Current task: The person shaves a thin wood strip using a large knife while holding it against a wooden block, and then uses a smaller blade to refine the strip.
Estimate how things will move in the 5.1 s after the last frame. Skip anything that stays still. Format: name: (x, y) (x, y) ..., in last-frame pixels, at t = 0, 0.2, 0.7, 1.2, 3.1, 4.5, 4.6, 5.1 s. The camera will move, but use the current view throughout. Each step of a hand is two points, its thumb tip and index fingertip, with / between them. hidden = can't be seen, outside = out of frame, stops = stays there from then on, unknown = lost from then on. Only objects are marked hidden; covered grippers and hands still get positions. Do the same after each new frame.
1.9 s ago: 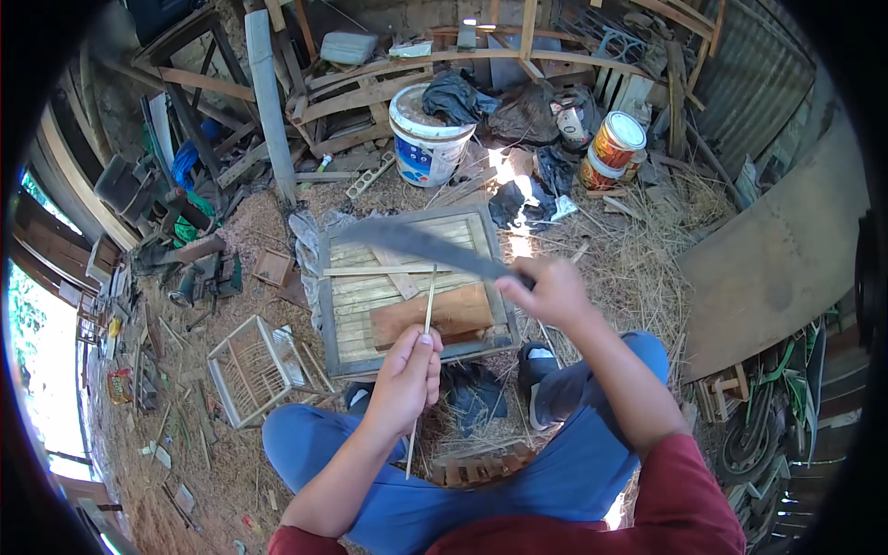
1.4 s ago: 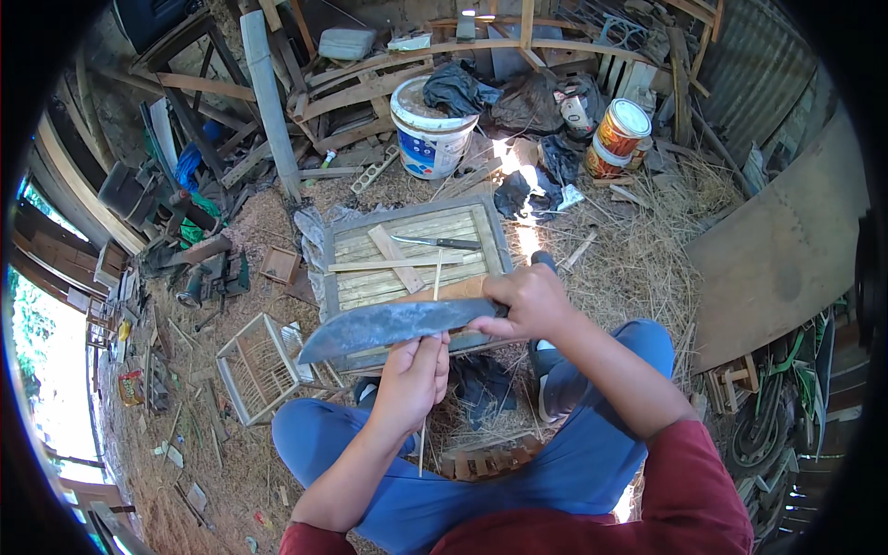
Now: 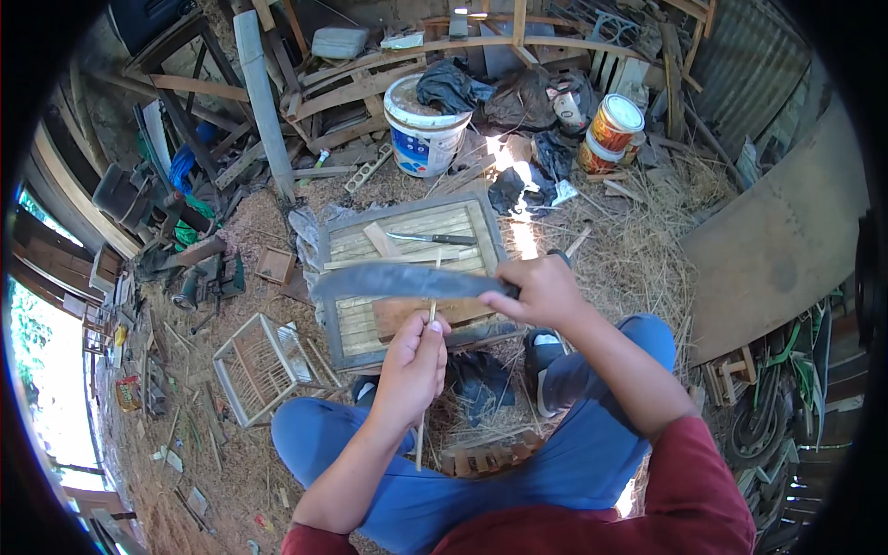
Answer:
large machete-like knife: (433, 283) (420, 313) (466, 216) (437, 291) (422, 315) (444, 271) (449, 231) (425, 303)
thin wood strip: (427, 359) (426, 357) (428, 360) (429, 356) (430, 361) (419, 376) (420, 373) (424, 368)
left hand: (438, 324)/(450, 333) (435, 325)/(445, 335) (439, 330)/(450, 340) (440, 327)/(450, 339) (437, 328)/(449, 347) (430, 332)/(440, 349) (425, 333)/(437, 351) (433, 331)/(444, 345)
right hand: (478, 302)/(505, 286) (465, 325)/(495, 303) (512, 254)/(538, 259) (480, 301)/(507, 283) (472, 319)/(499, 299) (485, 300)/(513, 283) (494, 267)/(519, 265) (468, 321)/(500, 303)

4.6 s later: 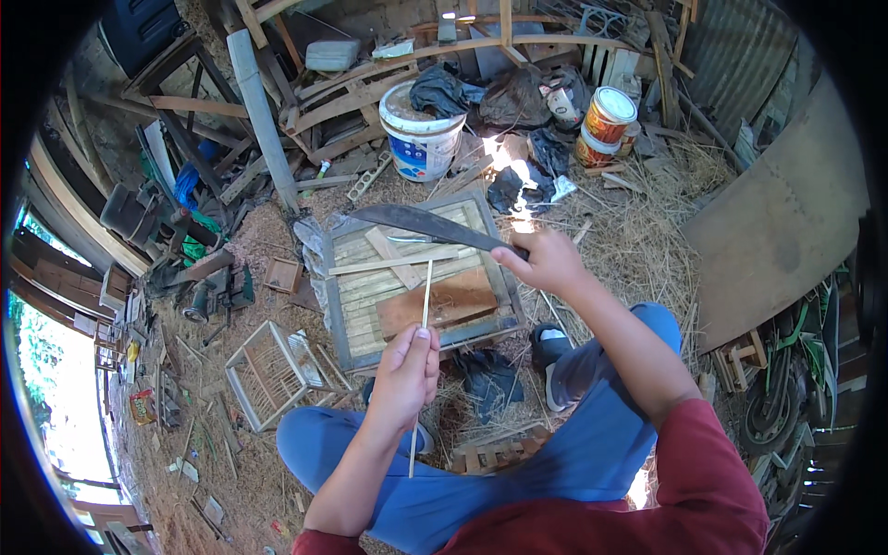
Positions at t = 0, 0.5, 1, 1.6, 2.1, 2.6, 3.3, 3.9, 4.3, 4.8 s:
large machete-like knife: (444, 229) (424, 299) (429, 296) (429, 318) (433, 284) (432, 315) (425, 302) (431, 303) (428, 303) (442, 237)
right hand: (489, 260)/(515, 258) (466, 314)/(497, 295) (467, 312)/(501, 295) (470, 313)/(499, 293) (466, 312)/(500, 295) (470, 321)/(503, 301) (465, 313)/(498, 294) (469, 312)/(501, 297) (467, 306)/(499, 292) (480, 268)/(510, 270)

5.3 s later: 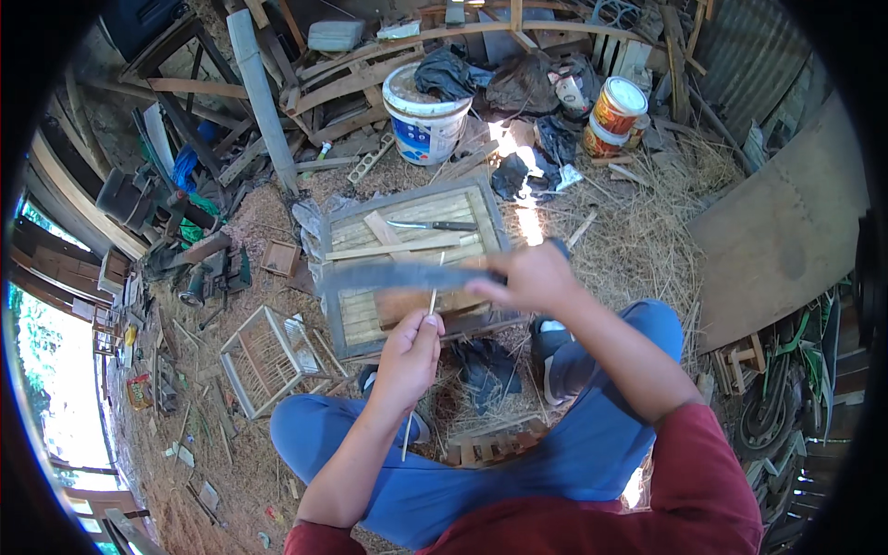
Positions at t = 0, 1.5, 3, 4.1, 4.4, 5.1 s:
large machete-like knife: (436, 276) (444, 251) (438, 280) (441, 300) stops
right hand: (466, 291)/(502, 278) (473, 279)/(506, 270) (475, 306)/(508, 292) (473, 311)/(509, 297) unknown

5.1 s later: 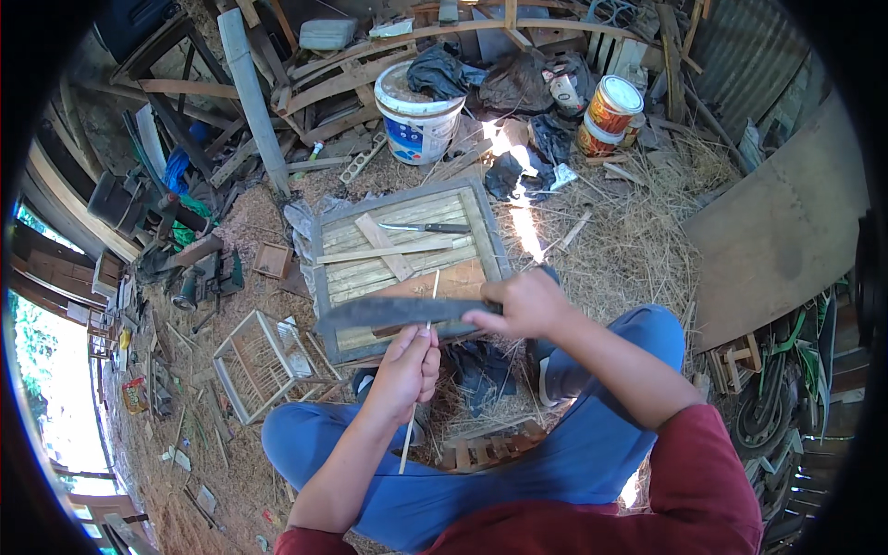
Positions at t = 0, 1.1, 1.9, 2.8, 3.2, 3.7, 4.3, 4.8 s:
large machete-like knife: (433, 309) (442, 226) (424, 302) (427, 290) (420, 316) (422, 311) (430, 277) (419, 304)
right hand: (465, 320)/(500, 306) (479, 264)/(505, 266) (459, 309)/(495, 297) (460, 313)/(497, 300) (454, 319)/(489, 301) (457, 312)/(493, 298) (460, 306)/(494, 293) (460, 308)/(496, 300)

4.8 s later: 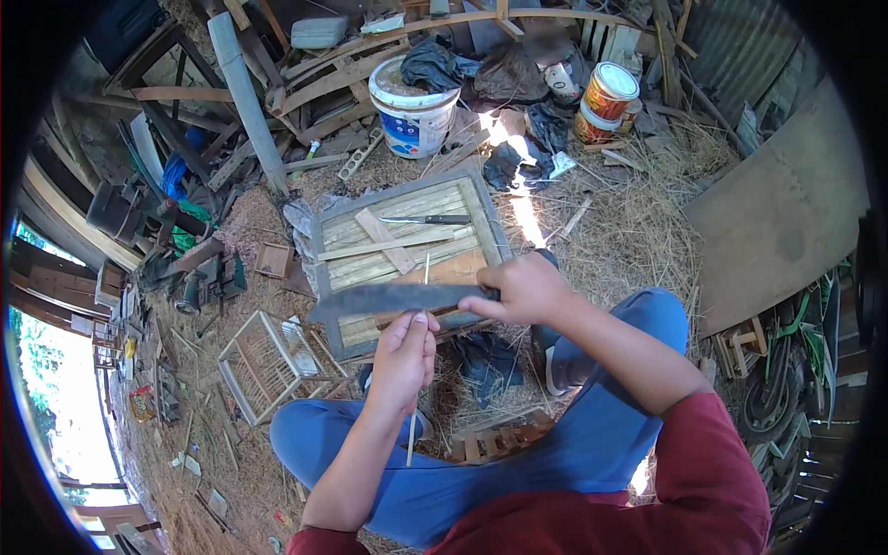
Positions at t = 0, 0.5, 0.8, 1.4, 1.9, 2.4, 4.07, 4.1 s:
large machete-like knife: (425, 296) (431, 296) (438, 226) (437, 283) (431, 293) (432, 290) (432, 245) (433, 238)
right hand: (466, 298)/(502, 289) (469, 292)/(505, 281) (480, 255)/(510, 257) (468, 290)/(505, 278) (464, 301)/(501, 285) (468, 303)/(504, 288) (466, 264)/(500, 257) (465, 270)/(499, 261)

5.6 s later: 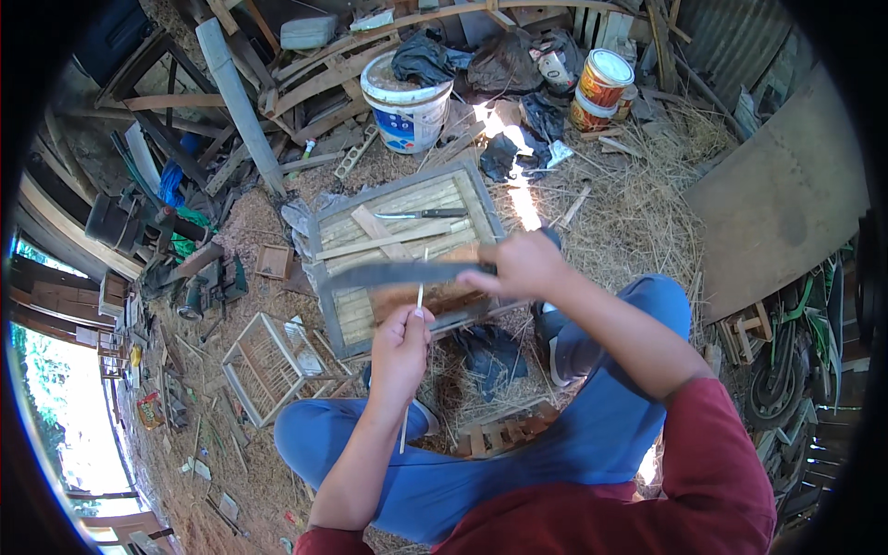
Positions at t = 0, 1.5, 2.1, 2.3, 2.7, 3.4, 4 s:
large machete-like knife: (430, 272) (428, 284) (433, 291) (432, 271) (449, 231) (419, 281) (420, 297)
right hand: (460, 289)/(495, 273) (459, 283)/(496, 272) (460, 295)/(496, 278) (461, 277)/(498, 267) (474, 254)/(508, 251) (455, 297)/(493, 281) (457, 296)/(492, 279)

